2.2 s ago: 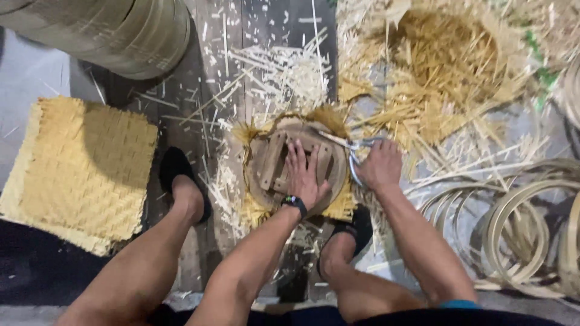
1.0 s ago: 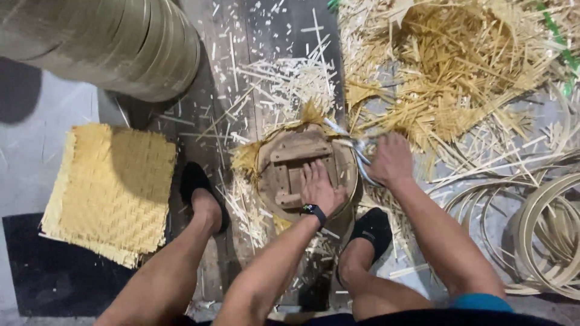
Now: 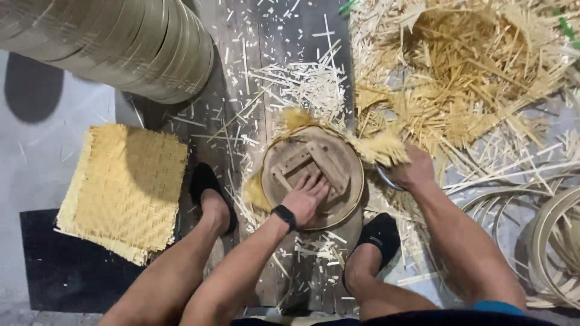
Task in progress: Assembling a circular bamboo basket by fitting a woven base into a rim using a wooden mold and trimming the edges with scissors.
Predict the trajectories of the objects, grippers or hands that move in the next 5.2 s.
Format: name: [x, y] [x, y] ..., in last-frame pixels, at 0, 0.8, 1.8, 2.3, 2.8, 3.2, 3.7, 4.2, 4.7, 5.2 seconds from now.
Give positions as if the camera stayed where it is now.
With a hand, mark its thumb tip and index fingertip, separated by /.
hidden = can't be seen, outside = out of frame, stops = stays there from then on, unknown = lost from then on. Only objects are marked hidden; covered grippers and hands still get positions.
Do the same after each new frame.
metal scissors: [381, 168] [362, 148] [379, 165] [387, 169] [381, 157] [382, 159] [377, 161] [408, 170] [427, 191] [417, 165]
left hand: [317, 203]/[327, 178] [336, 202]/[319, 159] [318, 212]/[326, 171] [336, 202]/[313, 164] [324, 218]/[324, 174] [312, 208]/[325, 182] [303, 211]/[323, 193] [302, 211]/[322, 200] [299, 220]/[320, 199] [309, 148]/[313, 143]
right hand: [379, 164]/[387, 149] [378, 161]/[389, 149] [385, 163]/[389, 156] [398, 162]/[398, 162] [402, 165]/[403, 159] [391, 167]/[399, 158] [391, 165]/[398, 160] [405, 163]/[416, 167] [426, 174]/[440, 175] [411, 172]/[431, 173]

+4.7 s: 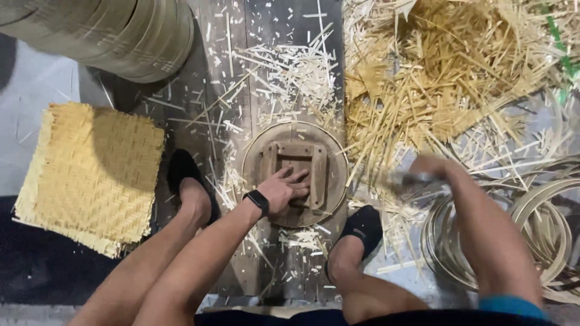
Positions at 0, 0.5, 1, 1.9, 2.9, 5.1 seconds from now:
metal scissors: [412, 181] [403, 154] [399, 159] stops
round wooden mold: [295, 174] [296, 177] [296, 177] [296, 177] [291, 156] [319, 148]
round woven bamboo basket: [295, 174] [294, 178] [293, 178] [302, 177] [284, 163] hidden
left hand: [285, 210]/[306, 189] [295, 138]/[299, 132] [327, 136]/[315, 132] [256, 178]/[253, 179] [263, 187]/[261, 184] unknown
right hand: [411, 164]/[425, 165] [397, 162]/[417, 162] [341, 176]/[344, 179] [345, 201]/[349, 198] [344, 168]/[351, 155] [362, 195]/[367, 193]

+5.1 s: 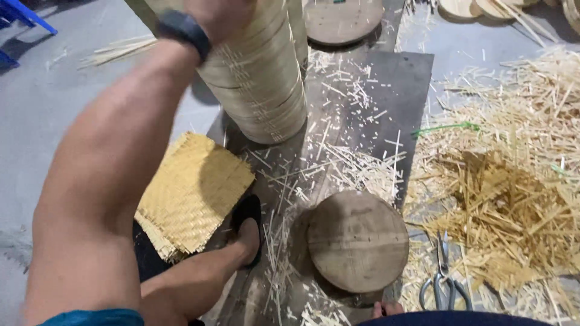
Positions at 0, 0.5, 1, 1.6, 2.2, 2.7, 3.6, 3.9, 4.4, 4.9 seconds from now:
square woven bamboo mat: [195, 192] [195, 192] [195, 192] [200, 167] [204, 188] [205, 183] [365, 247] [359, 245] [372, 236] [361, 238]

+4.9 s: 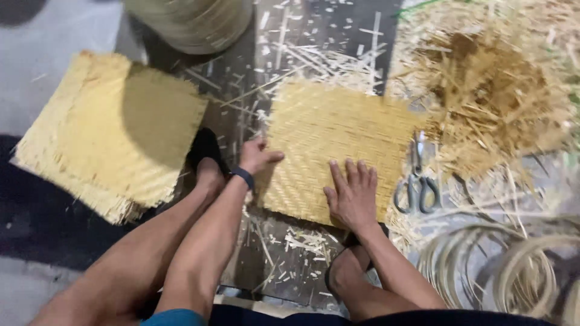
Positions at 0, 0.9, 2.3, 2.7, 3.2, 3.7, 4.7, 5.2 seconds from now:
square woven bamboo mat: [337, 154] [350, 171] stops
thin bamboo rim hoop: hidden hidden outside outside [415, 87] [410, 271] [410, 170] [394, 154]
left hand: [281, 154]/[268, 138] [321, 199]/[334, 158] [319, 207]/[328, 168] [361, 154]/[345, 122] [405, 136]/[412, 119] [377, 142]/[389, 191] [311, 101]/[329, 117] [305, 99]/[311, 122]
right hand: [326, 188]/[333, 162] [473, 224]/[477, 224] outside outside [413, 164]/[428, 127] [384, 180]/[427, 176] [569, 156]/[513, 156] [524, 157]/[483, 173]

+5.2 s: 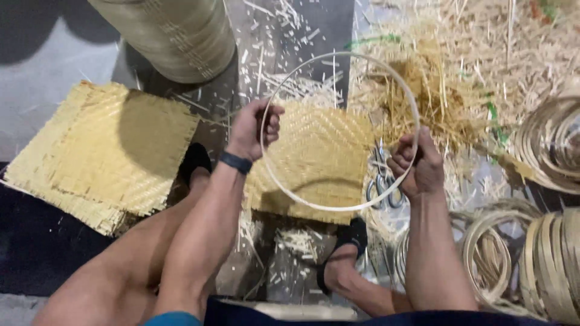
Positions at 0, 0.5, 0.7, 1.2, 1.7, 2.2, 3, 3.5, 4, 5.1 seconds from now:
thin bamboo rim hoop: [340, 131] [335, 160] [339, 159] [320, 166] [367, 206] [355, 142] [331, 125] [316, 141] [310, 153] [312, 160]
left hand: [266, 93]/[272, 110] [279, 105]/[272, 122] [278, 104]/[269, 121] [261, 93]/[282, 108] [330, 134]/[327, 155] [287, 123]/[293, 137] [253, 96]/[263, 111] [255, 114]/[259, 125] [261, 152]/[258, 144] [261, 163]/[258, 158]
right hand: [430, 124]/[407, 141] [409, 120]/[412, 144] [413, 117]/[413, 138] [383, 129]/[373, 121] [332, 149]/[369, 148] [407, 123]/[408, 118] [415, 132]/[388, 139] [381, 138]/[377, 143] [358, 157]/[361, 155] [358, 160]/[360, 163]

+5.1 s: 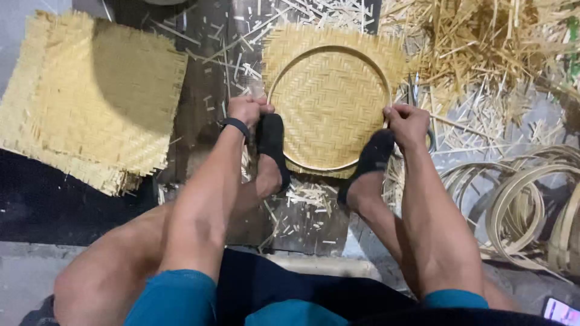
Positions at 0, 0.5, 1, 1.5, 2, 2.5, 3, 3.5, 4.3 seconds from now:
metal scissors: [418, 107] [418, 107] [418, 107] [418, 107] [418, 107] [418, 107] [418, 107] [418, 107] [403, 136]
square woven bamboo mat: [331, 101] [339, 108] [334, 127] [325, 124] [319, 135] [319, 137] [323, 107] [323, 118] [322, 139]
thin bamboo rim hoop: [329, 108] [337, 116] [333, 135] [325, 128] [321, 138] [320, 140] [323, 108] [323, 119] [322, 138]
left hand: [270, 112]/[266, 106] [347, 54]/[348, 44] [341, 60]/[339, 59] [334, 61]/[325, 72] [298, 70]/[296, 59] [270, 83]/[269, 100] [258, 88]/[251, 93] [242, 91]/[260, 93] [355, 120]/[313, 100]
right hand: [387, 113]/[388, 116] [298, 164]/[305, 132] [354, 70]/[356, 61] [375, 85]/[374, 97] [324, 52]/[316, 53] [282, 73]/[308, 84] [451, 148]/[459, 143] [399, 117]/[377, 111] [391, 161]/[407, 153]

